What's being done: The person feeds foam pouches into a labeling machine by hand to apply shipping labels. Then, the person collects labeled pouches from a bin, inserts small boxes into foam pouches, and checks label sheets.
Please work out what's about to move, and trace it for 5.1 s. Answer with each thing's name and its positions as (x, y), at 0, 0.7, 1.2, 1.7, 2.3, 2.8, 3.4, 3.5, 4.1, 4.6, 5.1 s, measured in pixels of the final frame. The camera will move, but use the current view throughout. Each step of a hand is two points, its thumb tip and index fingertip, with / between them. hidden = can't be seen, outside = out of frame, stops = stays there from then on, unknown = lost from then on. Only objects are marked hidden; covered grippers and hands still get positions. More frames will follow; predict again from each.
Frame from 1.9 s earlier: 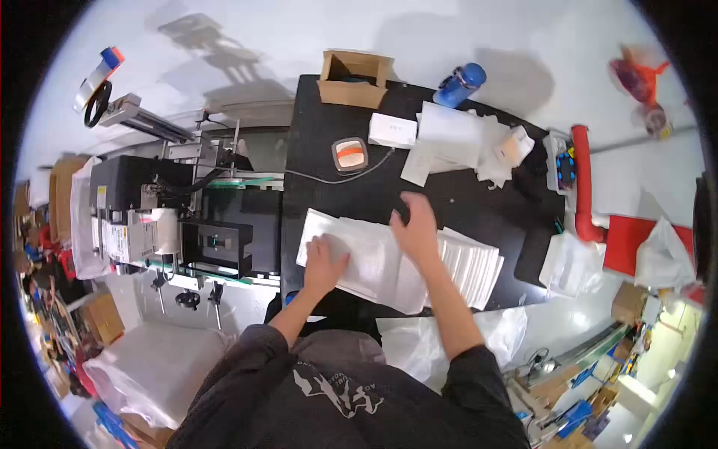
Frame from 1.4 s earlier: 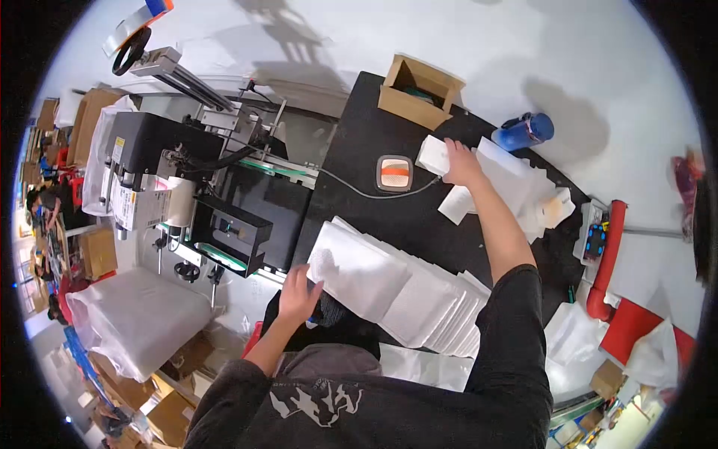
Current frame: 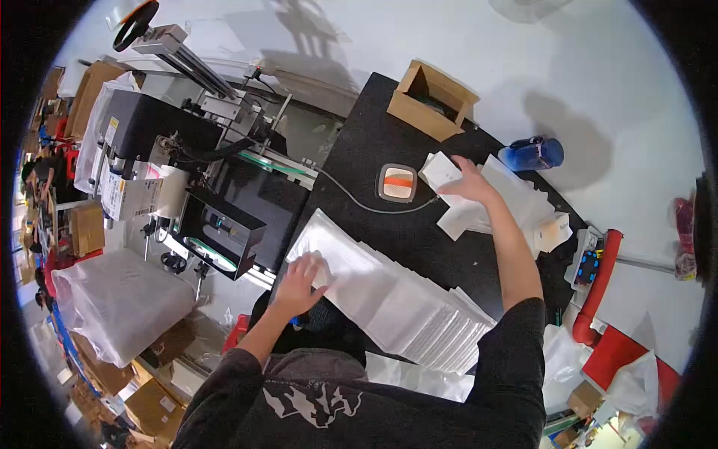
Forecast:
stack of folded white shipping labels: (444, 176) (451, 177) (449, 175) (444, 174) (445, 171) (516, 201) (229, 445) (182, 434) (121, 399) (141, 395) (168, 386)
left hand: (322, 284)/(316, 260) (436, 174)/(422, 154) (449, 172)/(435, 166) (445, 169)/(432, 164) (453, 163)/(440, 160) (472, 168)/(458, 156) (250, 434)/(216, 380) (221, 429)/(190, 379) (114, 374)/(115, 356) (132, 365)/(132, 352) (151, 362)/(162, 345)
right hand: (442, 194)/(455, 161) (460, 178)/(471, 180) (461, 168)/(465, 170) (455, 167)/(452, 170) (453, 165)/(451, 168) (535, 214)/(528, 202) outside/(321, 416) outside/(226, 415) (136, 411)/(131, 391) (168, 408)/(165, 395) (183, 411)/(175, 396)

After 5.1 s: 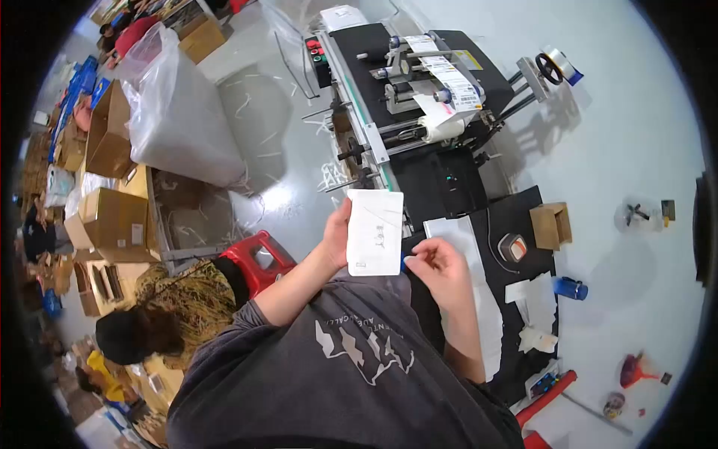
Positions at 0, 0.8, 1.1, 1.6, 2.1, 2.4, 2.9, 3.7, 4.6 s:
stack of folded white shipping labels: (375, 232) (367, 270) (367, 266) (370, 262) (387, 254) (386, 256) (371, 250) (361, 238) (415, 220)
left hand: (347, 197)/(385, 199) (349, 242)/(382, 241) (352, 235)/(382, 236) (356, 229)/(384, 230) (368, 219)/(405, 221) (367, 223)/(404, 223) (354, 218)/(391, 218) (350, 205)/(383, 206) (393, 172)/(437, 196)
right hand: (409, 264)/(414, 247) (387, 250)/(388, 240) (394, 244)/(393, 236) (403, 249)/(400, 240) (409, 270)/(407, 265) (406, 267)/(406, 261) (388, 272)/(390, 268) (363, 264)/(366, 259) (430, 323)/(433, 311)

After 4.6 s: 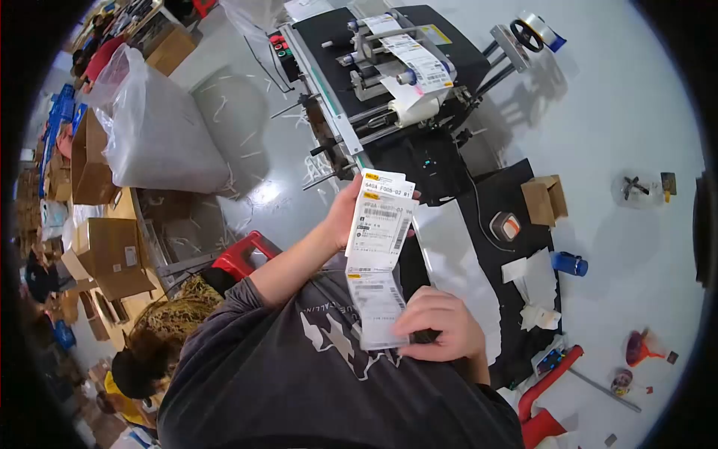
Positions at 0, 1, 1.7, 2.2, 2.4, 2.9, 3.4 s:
stack of folded white shipping labels: (379, 224) (398, 252) (404, 258) (417, 255) (425, 248) (465, 200) (464, 194)
left hand: (356, 170)/(408, 190) (393, 216)/(414, 231) (397, 232)/(403, 241) (397, 249)/(401, 241) (397, 254)/(403, 239) (446, 213)/(448, 183) (442, 188)/(444, 174)
right hand: (400, 337)/(402, 325) (408, 276)/(414, 247) (422, 266)/(420, 249) (432, 261)/(433, 247) (443, 252)/(446, 231) (478, 215)/(481, 203) (478, 209)/(491, 194)

